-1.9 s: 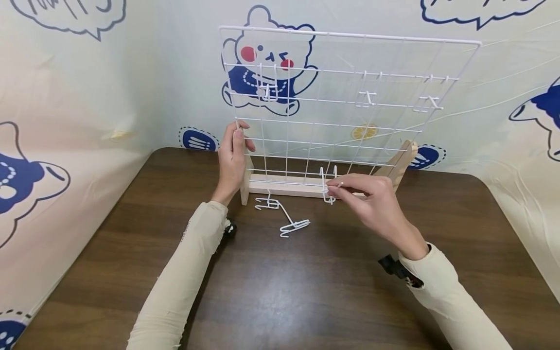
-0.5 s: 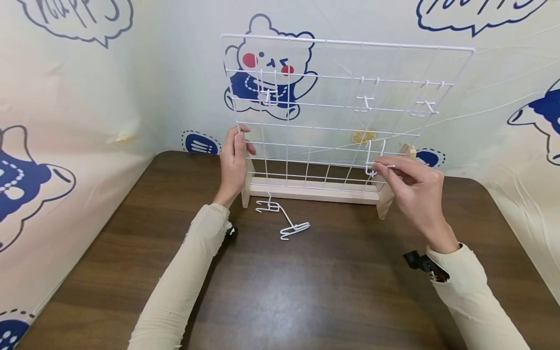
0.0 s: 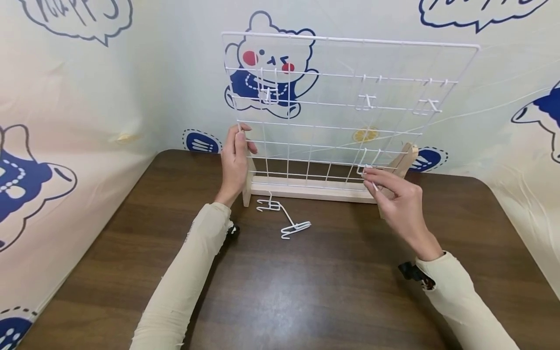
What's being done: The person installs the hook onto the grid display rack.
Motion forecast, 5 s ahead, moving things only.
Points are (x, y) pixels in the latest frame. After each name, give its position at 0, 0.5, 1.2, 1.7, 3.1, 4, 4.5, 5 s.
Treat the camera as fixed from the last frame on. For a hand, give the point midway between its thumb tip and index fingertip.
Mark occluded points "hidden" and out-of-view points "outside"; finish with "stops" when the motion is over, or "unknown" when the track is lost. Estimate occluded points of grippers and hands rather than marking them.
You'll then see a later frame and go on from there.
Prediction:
long white wire hook: (294, 227) (294, 227) (294, 227) (294, 227) (289, 228) (304, 234) (310, 228) (303, 220)
right hand: (358, 179) (367, 185) (376, 192) (349, 197) (277, 224) (290, 222) (298, 217) (295, 211)

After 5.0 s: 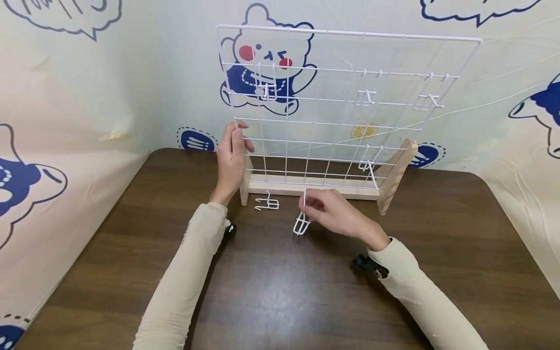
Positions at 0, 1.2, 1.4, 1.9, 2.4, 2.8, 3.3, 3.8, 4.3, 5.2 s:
long white wire hook: (303, 219) (308, 199) (311, 194) (309, 182) (314, 169) (319, 159) stops
right hand: (294, 210) (300, 195) (302, 191) (306, 185) (310, 172) (310, 165) (309, 164) (308, 174) (313, 177) (290, 201)

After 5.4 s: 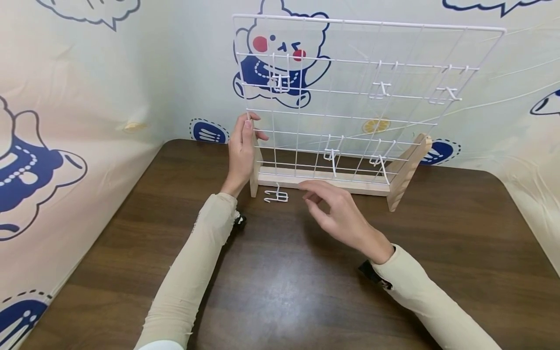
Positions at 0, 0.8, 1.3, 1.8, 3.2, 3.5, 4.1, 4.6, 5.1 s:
right hand: (295, 194) (280, 184) (269, 181) (265, 186) (270, 196) (269, 197) (269, 195) (267, 195) (263, 191)

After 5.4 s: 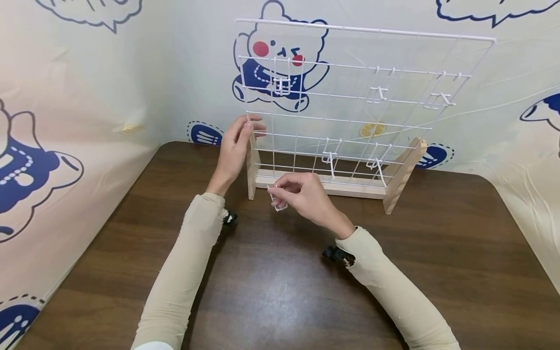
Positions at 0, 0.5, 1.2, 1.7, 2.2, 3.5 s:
short white wire hook: (277, 198) (271, 173) (262, 157) (263, 154) (261, 152) (263, 161)
right hand: (261, 194) (261, 186) (250, 169) (249, 165) (248, 161) (261, 178)

